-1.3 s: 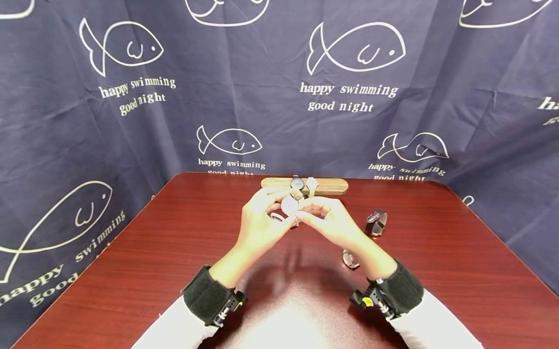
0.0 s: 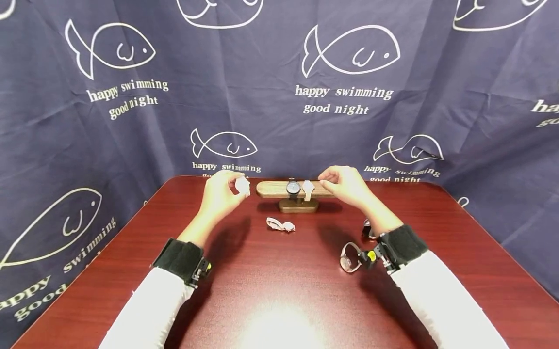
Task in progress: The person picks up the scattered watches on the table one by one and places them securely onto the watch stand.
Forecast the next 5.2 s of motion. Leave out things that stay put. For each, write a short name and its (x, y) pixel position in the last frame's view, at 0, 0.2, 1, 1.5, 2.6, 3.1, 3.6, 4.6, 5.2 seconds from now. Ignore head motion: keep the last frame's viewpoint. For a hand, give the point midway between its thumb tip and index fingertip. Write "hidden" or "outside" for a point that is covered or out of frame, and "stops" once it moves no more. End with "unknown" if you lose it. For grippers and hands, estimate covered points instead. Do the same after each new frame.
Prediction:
white watch with large round face: (243, 185) (240, 184) (249, 188) (256, 187) (263, 189) (267, 189) stops
left hand: (241, 185) (239, 185) (247, 188) (255, 189) (263, 190) stops
right hand: (318, 182) (320, 180) (330, 190) (333, 193) (332, 193) (334, 194) (335, 194) (332, 192) (331, 191)

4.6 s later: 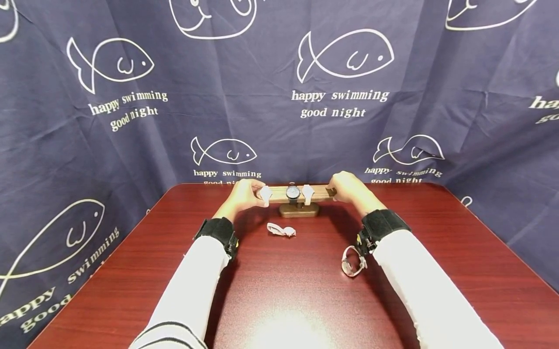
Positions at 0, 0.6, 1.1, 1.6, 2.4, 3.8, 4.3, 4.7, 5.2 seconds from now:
white watch with large round face: (266, 194) (268, 194) (270, 194) (276, 194) stops
left hand: (262, 197) (265, 197) (268, 197) (273, 197) (276, 198) (275, 195) (263, 204) (258, 210) (258, 215)
right hand: (331, 195) (330, 194) (331, 194) (331, 195) (332, 196) (329, 195) (333, 195) (347, 201) (373, 220)

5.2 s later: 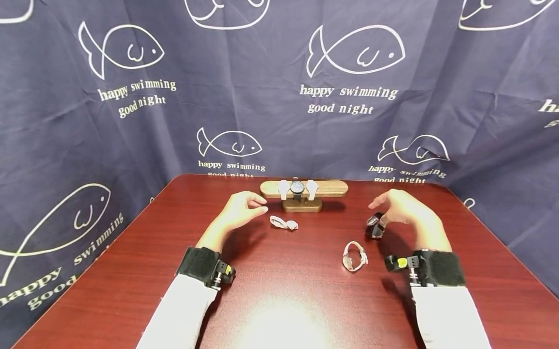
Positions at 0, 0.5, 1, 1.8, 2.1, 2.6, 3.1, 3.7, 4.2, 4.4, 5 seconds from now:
watch with dark strap and white face: (376, 226) (371, 227) (350, 218) (309, 205) (308, 202) (301, 195) (307, 200) (316, 193) (335, 186) (345, 183) (356, 182)
left hand: (262, 208) (263, 208) (267, 209) (310, 209) (309, 205) (299, 197) (304, 202) (296, 199) (281, 195) (277, 193) (262, 184)
right hand: (377, 217) (371, 219) (355, 205) (313, 197) (308, 199) (316, 192) (306, 205) (315, 197) (333, 188) (344, 184) (356, 183)

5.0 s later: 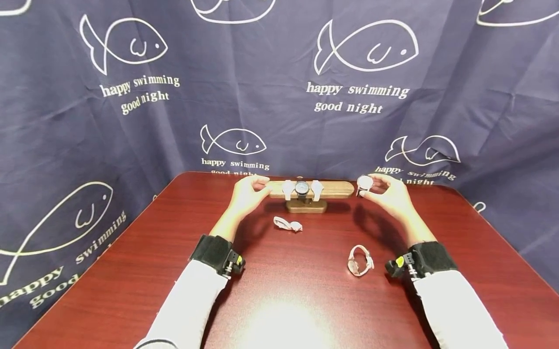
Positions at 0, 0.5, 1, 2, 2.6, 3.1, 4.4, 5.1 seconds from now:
watch with dark strap and white face: (364, 184) (359, 187) (352, 189) (349, 188) (340, 189) (340, 189) (331, 188) (332, 189)
right hand: (364, 185) (357, 188) (350, 191) (345, 189) (338, 191) (337, 189) (329, 191) (336, 194)

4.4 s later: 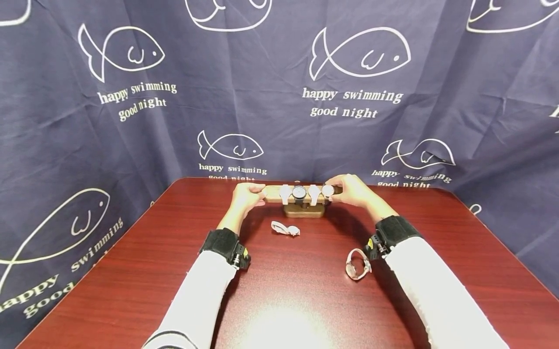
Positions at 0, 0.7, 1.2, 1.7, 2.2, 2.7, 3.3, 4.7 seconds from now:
small white watch with slim strap: (286, 229) (286, 229) (286, 229) (286, 229) (286, 230) (288, 220) (306, 204) (310, 219)
left hand: (262, 190) (259, 195) (267, 215) (271, 224) (270, 227) (275, 213) (286, 197) (302, 222)
right hand: (325, 194) (333, 197) (341, 206) (340, 210) (339, 213) (337, 212) (323, 210) (314, 220)

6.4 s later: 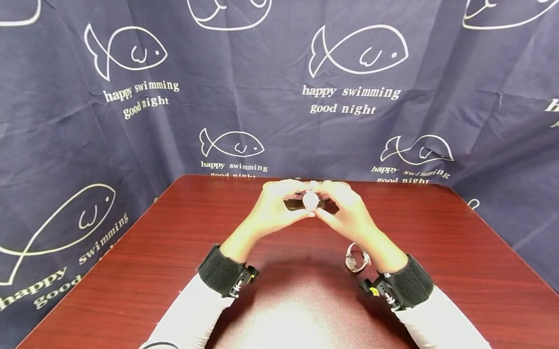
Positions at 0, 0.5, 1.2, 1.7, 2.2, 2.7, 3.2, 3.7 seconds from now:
small white watch with slim strap: (311, 201) (306, 194) (304, 195) (306, 197) (299, 192) (284, 186) (264, 185) (257, 183)
left hand: (311, 203) (304, 197) (302, 199) (305, 201) (298, 195) (281, 187) (261, 185) (254, 184)
right hand: (312, 201) (310, 200) (309, 201) (311, 201) (313, 200) (330, 188) (348, 184) (348, 187)

